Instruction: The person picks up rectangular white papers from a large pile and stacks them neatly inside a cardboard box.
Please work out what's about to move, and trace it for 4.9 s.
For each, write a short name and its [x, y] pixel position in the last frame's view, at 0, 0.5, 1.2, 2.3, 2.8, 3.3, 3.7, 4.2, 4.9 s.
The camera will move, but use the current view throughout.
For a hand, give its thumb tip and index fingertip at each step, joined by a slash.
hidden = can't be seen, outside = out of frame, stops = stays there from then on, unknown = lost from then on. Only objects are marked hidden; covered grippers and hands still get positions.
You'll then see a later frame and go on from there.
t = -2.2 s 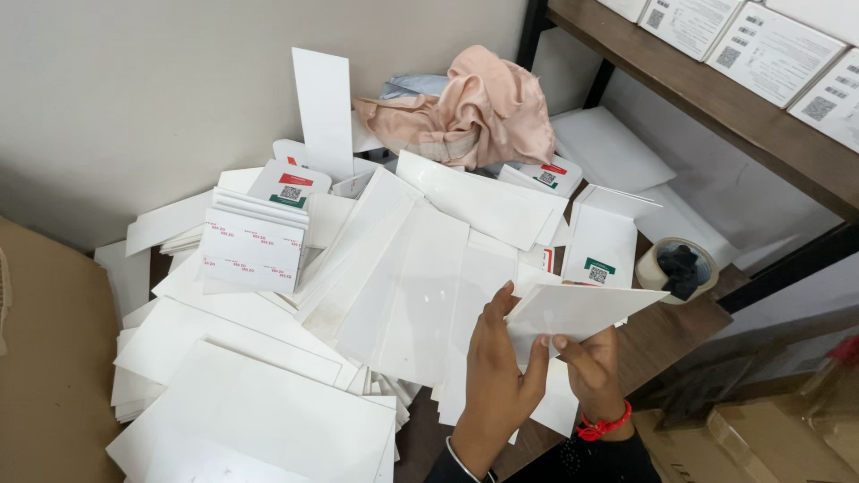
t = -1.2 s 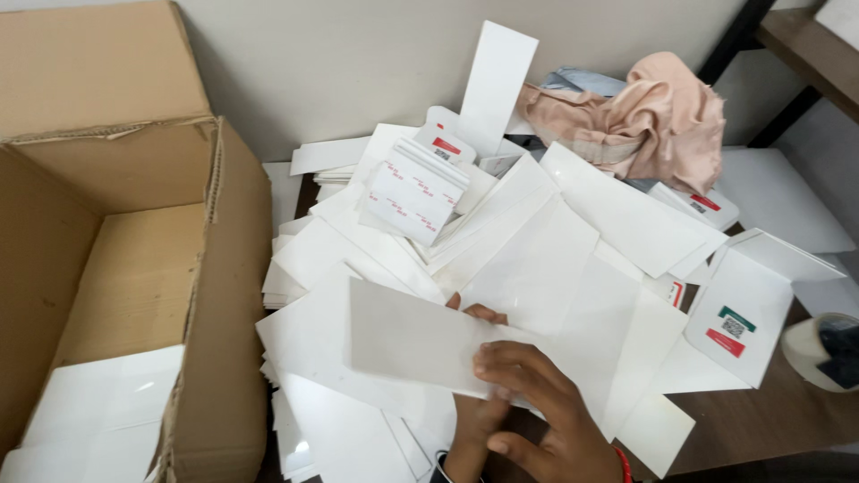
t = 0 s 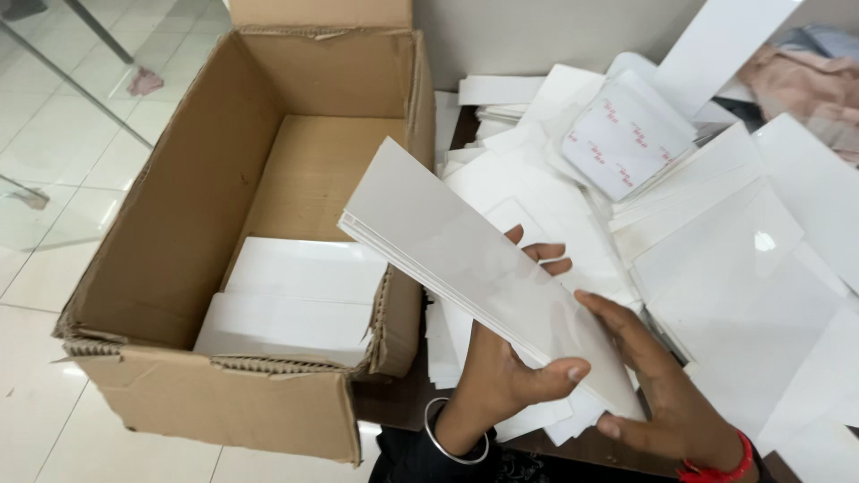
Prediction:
stack of white rectangular papers: [483, 275] [317, 219] [286, 257] [288, 268] [311, 277] [301, 259] stops
left hand: [595, 360]/[529, 236] [161, 302]/[122, 249] [173, 285]/[147, 250] [192, 286]/[194, 238] [285, 257]/[309, 245] [308, 220]/[317, 185] [541, 356]/[550, 301] [750, 420]/[740, 376] [790, 320]/[750, 271]
right hand: [597, 423]/[590, 298] [391, 287]/[357, 183] [331, 288]/[304, 232] [330, 291]/[313, 252] [313, 273]/[308, 251] [341, 281]/[326, 262] [637, 381]/[631, 353] [779, 443]/[824, 410] [765, 364]/[805, 338]

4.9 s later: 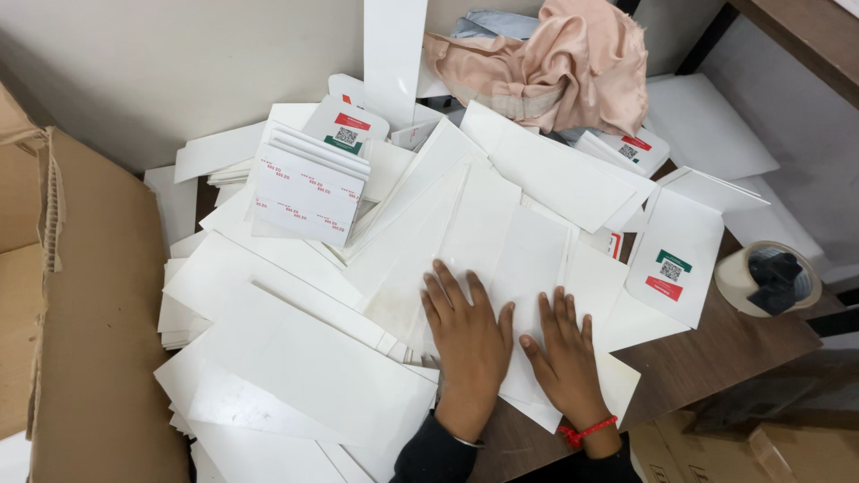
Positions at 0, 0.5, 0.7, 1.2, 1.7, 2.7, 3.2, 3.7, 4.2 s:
stack of white rectangular papers: [517, 298] [503, 301] [472, 316] [445, 342] [451, 362] [425, 362] [424, 341] [660, 286] [655, 314]
left hand: [509, 302]/[466, 271] [487, 312]/[426, 274] [473, 322]/[471, 319] [445, 349]/[439, 337] [454, 345]/[452, 341] [424, 350]/[401, 328] [417, 350]/[411, 341] [597, 340]/[572, 310] [618, 337]/[606, 316]
right hand: [522, 338]/[545, 298] [505, 340]/[524, 288] [485, 356]/[488, 295] [502, 345]/[505, 303] [473, 356]/[476, 303] [440, 355]/[442, 299] [433, 358]/[457, 281] [608, 347]/[619, 314] [631, 346]/[632, 323]

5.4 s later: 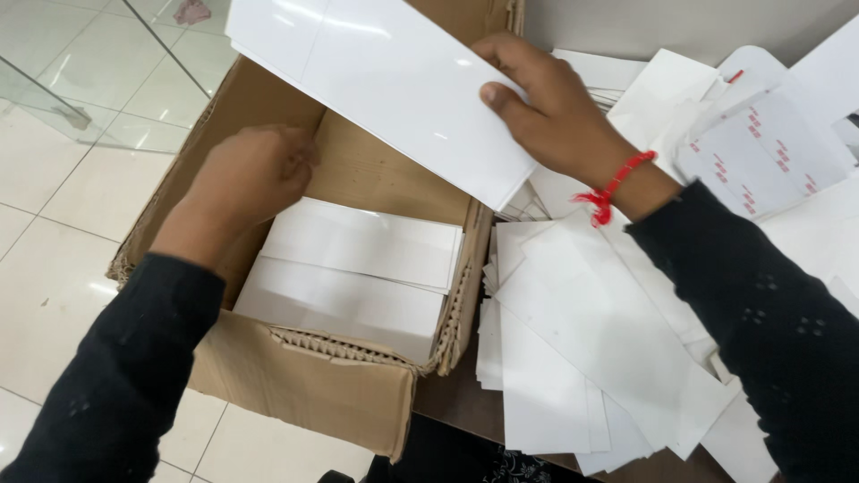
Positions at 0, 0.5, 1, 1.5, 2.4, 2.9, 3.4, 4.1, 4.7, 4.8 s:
stack of white rectangular papers: [389, 83] [367, 147] [376, 176] [376, 184] [458, 183] hidden hidden hidden hidden hidden
left hand: [297, 166]/[308, 159] [329, 232]/[351, 203] [332, 237]/[347, 212] [333, 210]/[347, 186] [483, 190]/[482, 146] [830, 383]/[839, 336] outside outside outside outside
right hand: [480, 86]/[467, 59] [397, 128]/[390, 116] [430, 164]/[418, 152] [432, 175]/[426, 169] outside outside outside [845, 446]/outside outside outside

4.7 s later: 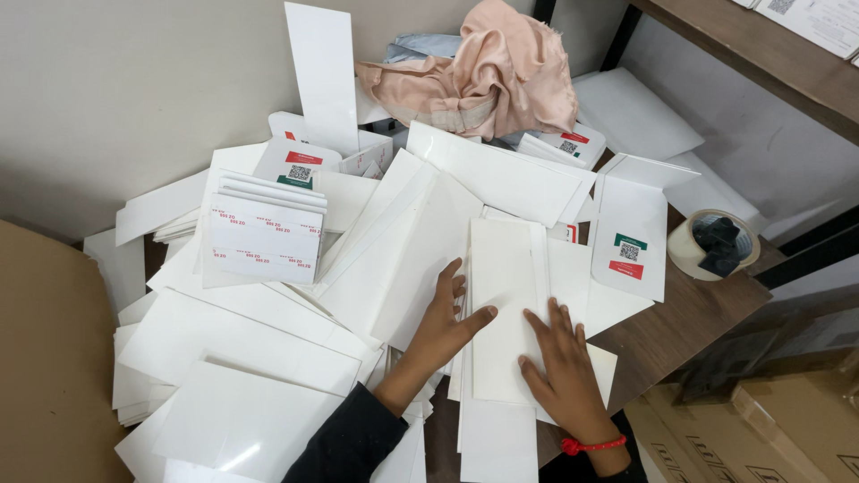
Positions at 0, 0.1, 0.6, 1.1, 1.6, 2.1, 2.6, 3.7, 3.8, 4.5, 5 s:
stack of off-white rectangular papers: [503, 315] [505, 316] [474, 311] [461, 312] [471, 316] [474, 318] [463, 304] [565, 293] [563, 295] [570, 336] [396, 349]
left hand: [497, 307]/[457, 260] [494, 304]/[458, 258] [468, 295]/[468, 283] [456, 301]/[447, 273] [456, 305]/[443, 268] [467, 308]/[449, 265] [453, 297]/[421, 241] [560, 337]/[535, 311] [561, 342]/[537, 314] [556, 372]/[544, 354] [414, 394]/[403, 357]
right hand: [518, 357]/[527, 311] [518, 350]/[530, 307] [475, 357]/[488, 297] [499, 367]/[518, 315] [479, 368]/[500, 316] [477, 368]/[498, 314] [504, 349]/[521, 297] [547, 339]/[549, 302] [548, 340]/[547, 304] [635, 319]/[618, 323] [512, 368]/[490, 336]

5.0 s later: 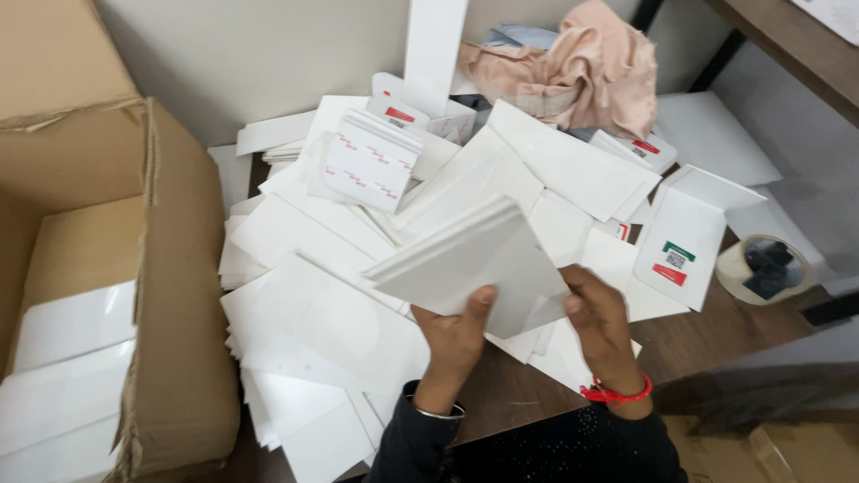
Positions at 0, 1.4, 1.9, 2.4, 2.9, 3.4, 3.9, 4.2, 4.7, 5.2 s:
stack of off-white rectangular papers: [470, 268] outside [88, 325] [109, 324] [117, 326] [103, 319] [103, 319] [103, 319] hidden hidden
stack of white rectangular papers: [557, 235] [557, 235] [557, 235] [557, 235] [557, 235] [557, 235] [557, 235] [557, 235] [553, 284] [572, 275]
left hand: [489, 289]/[479, 269] [28, 349]/outside [104, 364]/[105, 293] [126, 312]/[117, 294] [89, 302]/[93, 310] [69, 290]/[71, 252] [171, 351]/[171, 292] [418, 336]/[424, 285] [539, 278]/[519, 219] [585, 323]/[564, 257]
right hand: [570, 294]/[553, 273] [24, 417]/[14, 399] [55, 424]/[50, 405] [50, 421]/[49, 401] [50, 415]/[46, 395] [73, 426]/[76, 407] [462, 358]/[464, 321] [578, 341]/[589, 311] [565, 340]/[586, 300] [565, 342]/[596, 296]

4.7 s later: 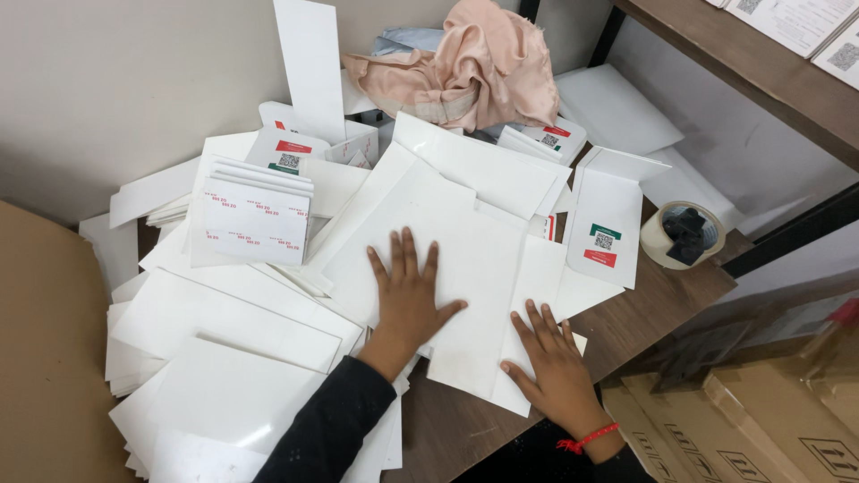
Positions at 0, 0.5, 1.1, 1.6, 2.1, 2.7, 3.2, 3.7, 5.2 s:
stack of white rectangular papers: [483, 302] [502, 291] [501, 312] [468, 326] [476, 341] [474, 333] [488, 325] [467, 312] [552, 284]
left hand: [465, 303]/[433, 244] [517, 345]/[485, 277] [487, 321]/[465, 285] [461, 312]/[465, 303] [470, 334]/[470, 307] [467, 324]/[466, 294] [486, 318]/[483, 290] [457, 302]/[455, 280] [527, 310]/[514, 276]
right hand: [503, 363]/[517, 315] [504, 365]/[526, 310] [497, 350]/[525, 302] [485, 351]/[490, 303] [480, 352]/[494, 305] [503, 344]/[487, 306] [542, 339]/[509, 306] [524, 272]/[532, 251] [547, 311]/[556, 275]

